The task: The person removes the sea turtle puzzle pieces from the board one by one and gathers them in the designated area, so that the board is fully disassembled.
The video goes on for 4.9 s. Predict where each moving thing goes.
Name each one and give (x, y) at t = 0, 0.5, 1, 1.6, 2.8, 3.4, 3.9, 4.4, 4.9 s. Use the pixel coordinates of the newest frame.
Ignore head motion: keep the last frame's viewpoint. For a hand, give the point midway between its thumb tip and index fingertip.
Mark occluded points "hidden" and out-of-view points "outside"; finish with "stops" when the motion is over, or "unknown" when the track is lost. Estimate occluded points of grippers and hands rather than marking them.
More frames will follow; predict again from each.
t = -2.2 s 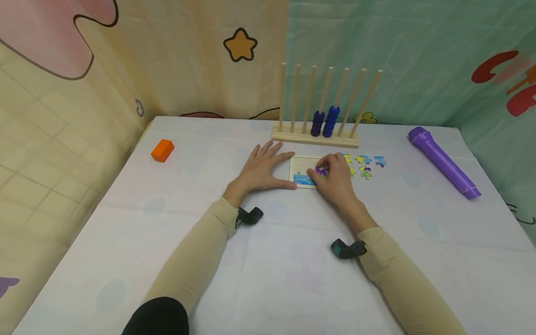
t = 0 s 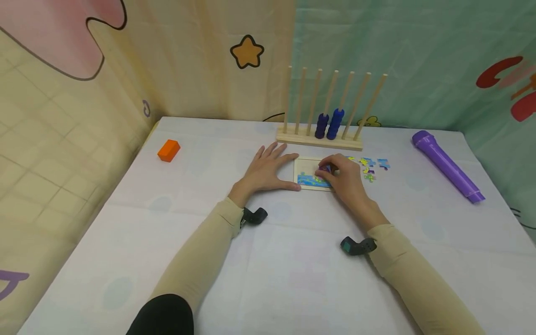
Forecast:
purple and pink puzzle piece: (327, 169) (327, 168) (346, 166) (383, 170) (387, 174) stops
right hand: (317, 168) (319, 166) (340, 161) (387, 162) (391, 173) (375, 168) (326, 170) (309, 174) (305, 176)

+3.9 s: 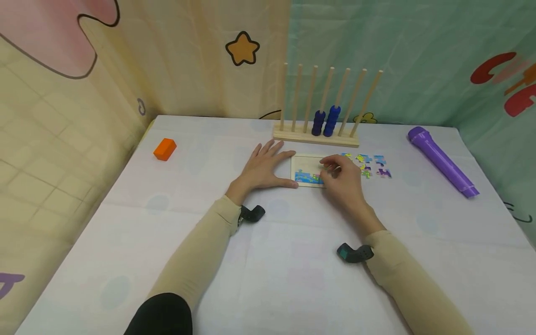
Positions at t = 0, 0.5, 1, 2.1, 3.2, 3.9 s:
blue corner puzzle piece: (301, 177) (301, 177) (301, 177) (301, 175) (301, 176) (322, 172)
right hand: (323, 167) (306, 172) (302, 173) (302, 173) (301, 169) (326, 165)

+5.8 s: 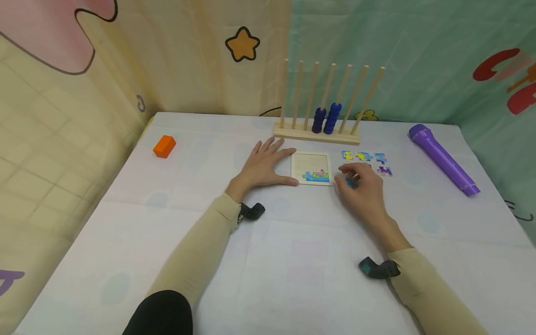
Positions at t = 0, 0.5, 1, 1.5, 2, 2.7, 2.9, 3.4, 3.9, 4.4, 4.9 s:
blue and green edge puzzle piece: (312, 177) (312, 177) (312, 176) (312, 176) (312, 176) (312, 175) (313, 176) (312, 175) (326, 172) (370, 181) (371, 183)
right hand: (338, 173) (310, 173) (308, 177) (309, 176) (307, 175) (307, 174) (308, 173) (305, 172) (323, 168) (368, 177) (368, 177)

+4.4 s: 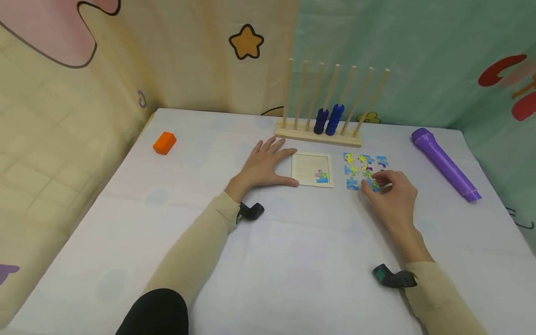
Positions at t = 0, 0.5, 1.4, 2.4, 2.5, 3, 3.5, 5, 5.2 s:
right hand: (369, 179) (370, 180) (326, 171) (318, 172) stops

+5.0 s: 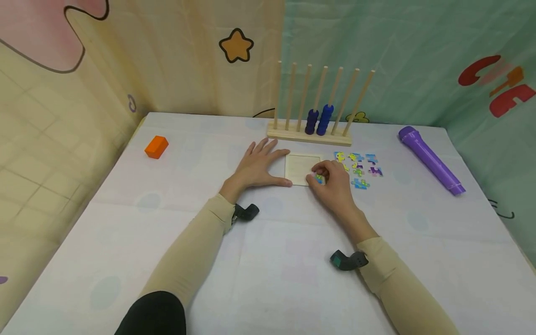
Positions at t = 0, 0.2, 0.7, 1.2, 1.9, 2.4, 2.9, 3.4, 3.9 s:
blue, green and pink corner puzzle piece: (320, 178) (320, 178) (318, 175) (323, 171) (380, 184) (380, 185) (382, 186) stops
right hand: (311, 174) (310, 174) (310, 171) (318, 168) (384, 177) (388, 175) (383, 169) (378, 168) unknown

